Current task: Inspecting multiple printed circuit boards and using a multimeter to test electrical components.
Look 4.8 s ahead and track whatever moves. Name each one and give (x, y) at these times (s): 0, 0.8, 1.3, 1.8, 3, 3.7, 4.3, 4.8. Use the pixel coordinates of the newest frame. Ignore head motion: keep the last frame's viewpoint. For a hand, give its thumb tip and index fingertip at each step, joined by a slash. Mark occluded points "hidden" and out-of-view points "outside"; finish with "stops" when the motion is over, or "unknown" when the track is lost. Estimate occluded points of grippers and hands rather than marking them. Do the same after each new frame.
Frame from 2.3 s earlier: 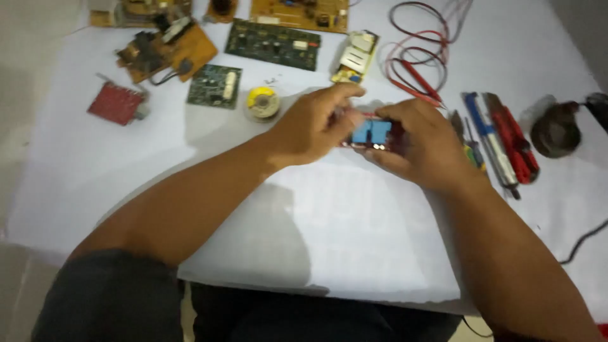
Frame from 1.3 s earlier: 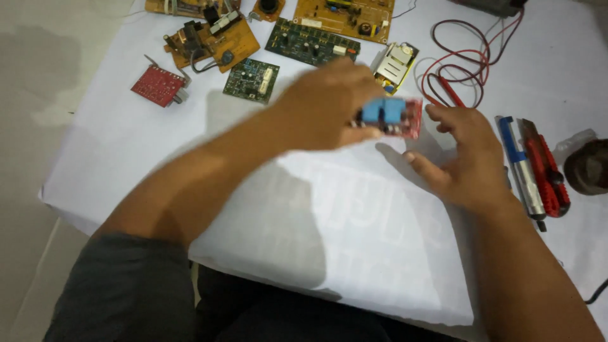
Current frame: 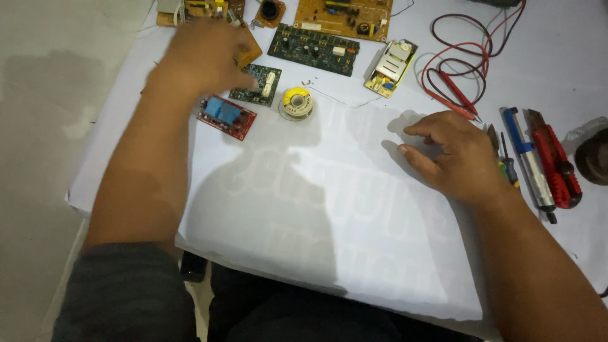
small square green circuit board: (257, 85) (263, 86) (262, 56) (410, 128) (402, 121) (404, 109) (415, 105) (412, 110)
left hand: (256, 87)/(249, 51) (262, 106)/(265, 80) (240, 60)/(253, 37) (400, 106)/(417, 110) (376, 127)/(392, 84) (384, 128)/(389, 87) (384, 127)/(391, 77) (391, 145)/(391, 76)
right hand: (404, 148)/(410, 131) (403, 146)/(408, 133) (400, 148)/(405, 131) (425, 123)/(429, 107) (417, 132)/(426, 128) (417, 129)/(438, 89) (425, 123)/(450, 85) (430, 122)/(445, 83)

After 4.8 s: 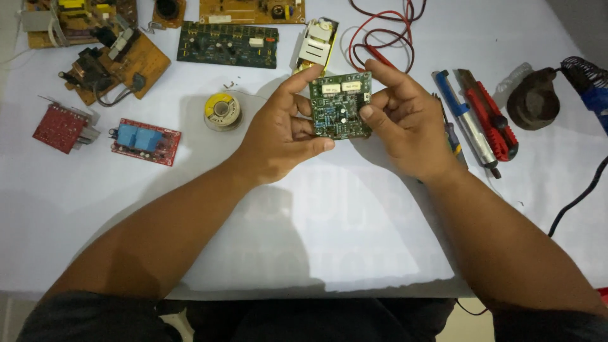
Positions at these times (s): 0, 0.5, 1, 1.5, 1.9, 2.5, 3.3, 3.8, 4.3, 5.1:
small square green circuit board: (341, 106) (341, 107) (343, 109) (340, 109) (339, 110) (350, 95) (335, 107) (339, 111) (339, 114) (344, 117)
left hand: (331, 143)/(315, 69) (333, 146)/(318, 72) (330, 143)/(318, 74) (330, 143)/(317, 72) (331, 145)/(319, 73) (321, 127)/(296, 56) (315, 127)/(309, 66) (320, 134)/(315, 74) (323, 141)/(319, 79) (327, 164)/(319, 74)
right hand: (366, 110)/(373, 65) (368, 109)/(371, 66) (367, 112)/(375, 69) (364, 112)/(370, 70) (361, 114)/(365, 71) (369, 109)/(388, 99) (345, 147)/(365, 66) (343, 149)/(366, 65) (341, 154)/(361, 78) (349, 157)/(358, 88)

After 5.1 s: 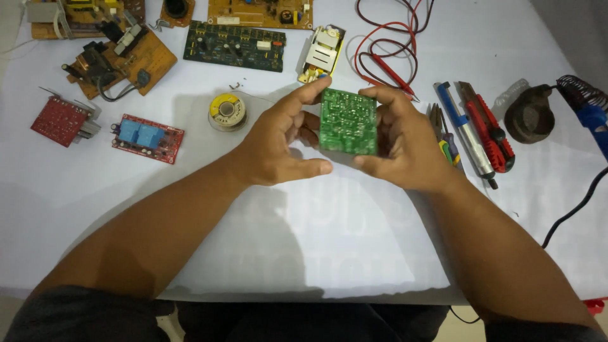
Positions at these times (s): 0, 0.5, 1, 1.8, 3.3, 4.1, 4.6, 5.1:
small square green circuit board: (349, 122) (351, 103) (351, 107) (344, 120) (341, 128) stops
small screwdriver with dark handle: (450, 143) (450, 143) (450, 143) (450, 143) (378, 131) (376, 134) (377, 134) (384, 133)
left hand: (331, 168)/(326, 79) (325, 121)/(319, 131) (327, 142)/(316, 76) (334, 153)/(332, 80) (331, 162)/(332, 100) stops
right hand: (352, 161)/(363, 94) (367, 112)/(368, 143) (373, 108)/(369, 138) (366, 120)/(369, 142) (372, 129)/(370, 130) (367, 132)/(367, 125) (369, 131)/(366, 122) (372, 126)/(366, 124)

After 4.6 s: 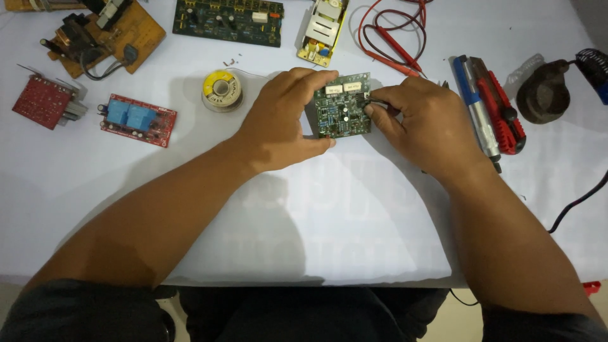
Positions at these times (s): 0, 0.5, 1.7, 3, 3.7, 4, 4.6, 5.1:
small square green circuit board: (342, 106) (343, 103) (343, 111) (344, 113) (341, 112) (340, 112) (340, 122) (343, 128)
small screwdriver with dark handle: (385, 107) (391, 106) hidden hidden hidden hidden hidden (460, 119)
red multimeter probe with bright red lead: (392, 65) (392, 65) (392, 65) (394, 31) (382, 53) (385, 51) (383, 72) (352, 69)
red multimeter probe with dark lead: (397, 48) (397, 48) (397, 48) (403, 61) (385, 61) (389, 57) (409, 44) (347, 83)
left hand: (330, 143)/(335, 77) (330, 139)/(335, 73) (331, 147)/(333, 81) (332, 147)/(338, 81) (331, 146)/(338, 80) (331, 145)/(338, 80) (333, 160)/(332, 92) (354, 101)/(347, 90)
right hand: (373, 108)/(370, 99) (376, 103)/(370, 100) (468, 106)/(464, 120) (405, 52)/(411, 41) (405, 67)/(403, 56) (413, 65)/(410, 58) (387, 66)/(399, 57) (349, 104)/(351, 92)

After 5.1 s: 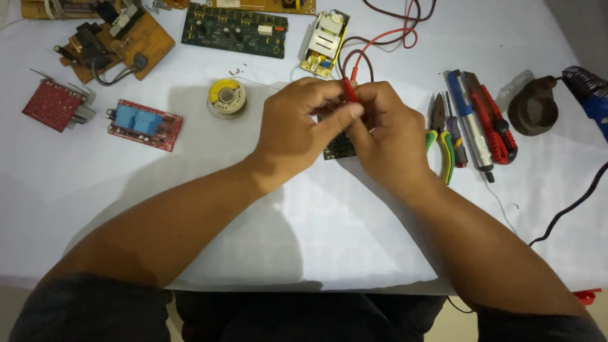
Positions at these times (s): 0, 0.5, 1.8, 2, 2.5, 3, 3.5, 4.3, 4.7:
red multimeter probe with bright red lead: (354, 80) (354, 100) (366, 103) (345, 94) (326, 65) (355, 74) (380, 92) (387, 103) (374, 114)
red multimeter probe with dark lead: (350, 93) (336, 94) (349, 110) (356, 114) (370, 87) (331, 76) (322, 73) (306, 68) (315, 94)
left hand: (356, 110)/(350, 99) (331, 91)/(341, 90) (344, 102)/(355, 106) (354, 103)/(357, 116) (327, 87)/(343, 68) (351, 109)/(367, 80) (326, 89)/(345, 49) (305, 57)/(312, 35) (311, 87)/(316, 80)
right hand: (351, 113)/(353, 101) (362, 91)/(355, 91) (360, 97)/(368, 91) (355, 104)/(344, 95) (363, 105)/(370, 92) (347, 131)/(348, 121) (370, 99)/(377, 96) (387, 103)/(388, 103) (375, 113)/(378, 109)

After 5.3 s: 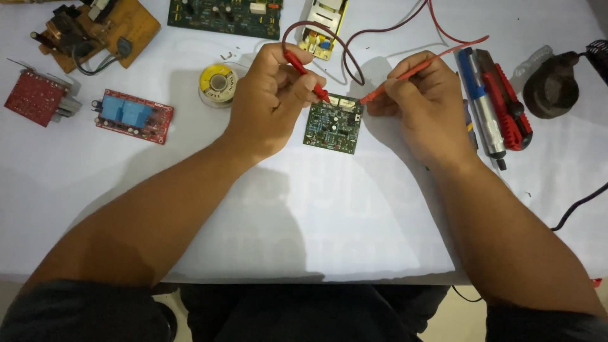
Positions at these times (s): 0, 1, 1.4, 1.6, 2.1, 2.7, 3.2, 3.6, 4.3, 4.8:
red multimeter probe with bright red lead: (388, 86) (374, 95) stops
red multimeter probe with dark lead: (308, 78) (314, 87) stops
left hand: (311, 80)/(306, 63) (318, 87)/(312, 77) (315, 86)/(310, 76) (315, 86)/(310, 78) (320, 89)/(310, 82) (319, 88)/(310, 81) (318, 87)/(311, 80) (323, 91)/(315, 86) (323, 92)/(319, 89) (318, 89)/(312, 82)
right hand: (391, 81)/(393, 79) (378, 92)/(377, 95) (374, 94)/(373, 97) (373, 94)/(372, 96) (372, 93)/(371, 99) (373, 95)/(366, 103) (373, 95)/(365, 104) (372, 95)/(372, 99) (371, 99)/(371, 100) (376, 93)/(376, 94)

